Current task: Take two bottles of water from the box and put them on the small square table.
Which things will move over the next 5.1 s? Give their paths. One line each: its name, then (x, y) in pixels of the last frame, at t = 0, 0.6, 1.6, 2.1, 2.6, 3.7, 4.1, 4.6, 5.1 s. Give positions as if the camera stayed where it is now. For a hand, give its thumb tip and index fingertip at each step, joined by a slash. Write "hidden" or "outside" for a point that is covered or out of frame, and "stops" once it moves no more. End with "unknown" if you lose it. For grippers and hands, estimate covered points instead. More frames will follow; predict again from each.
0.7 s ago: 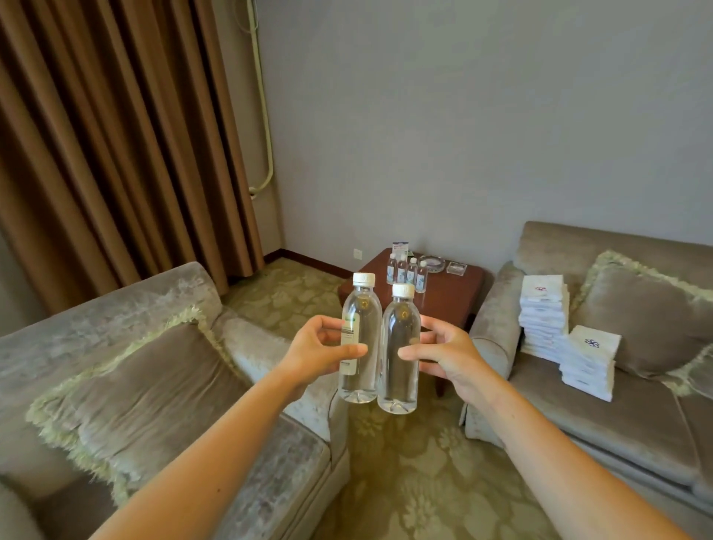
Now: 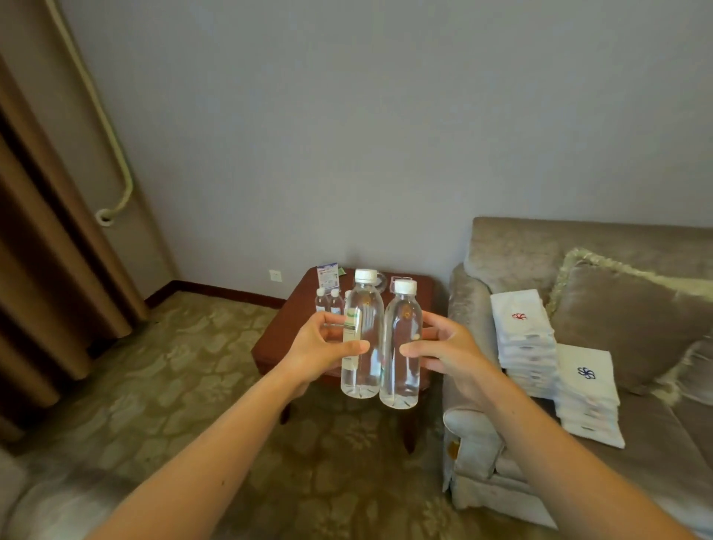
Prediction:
clear water bottle with white cap: (362, 336) (396, 287) (394, 318) (394, 319) (393, 320) (384, 317) (380, 314) stops
clear water bottle with white cap: (401, 346) (417, 287) (409, 321) stops
left hand: (368, 344)/(348, 323) (398, 287)/(388, 279) (396, 328)/(387, 317) (397, 328)/(387, 317) (391, 329)/(389, 314) (378, 331)/(377, 319) (376, 330)/(375, 318) (374, 330)/(376, 321) (394, 333)/(396, 324)
right hand: (399, 355)/(399, 317) (416, 289)/(418, 270) (408, 327)/(412, 310) (405, 328)/(413, 305) (389, 302)/(399, 304) (380, 302)/(380, 299) (378, 300)/(377, 294) (376, 300)/(376, 288) (401, 304)/(412, 304)

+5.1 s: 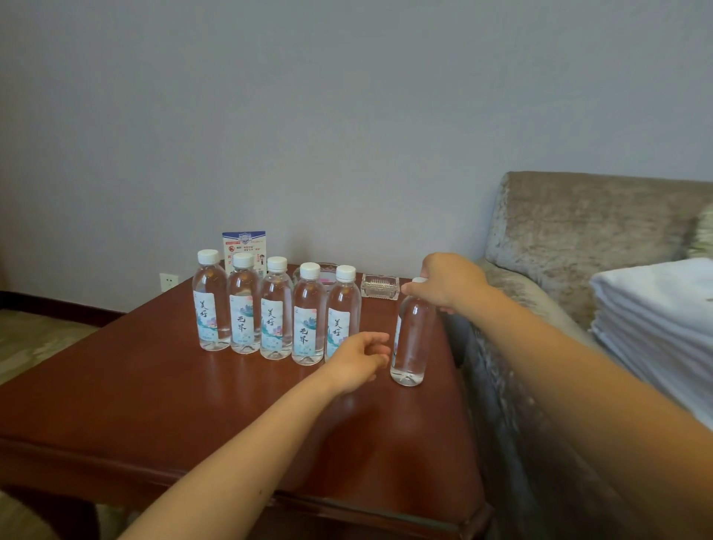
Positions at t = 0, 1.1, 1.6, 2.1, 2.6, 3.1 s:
clear water bottle with white cap: (413, 334) (377, 324) stops
left hand: (383, 360)/(385, 339) (368, 358)/(367, 333) (363, 360)/(362, 337) (347, 404)/(343, 374) (350, 410)/(347, 386) (348, 415)/(341, 395)
right hand: (402, 286)/(428, 288) (380, 280)/(374, 267) (377, 293)/(384, 259) (373, 401)/(390, 360) (363, 410)/(371, 384) (364, 413)/(373, 394)

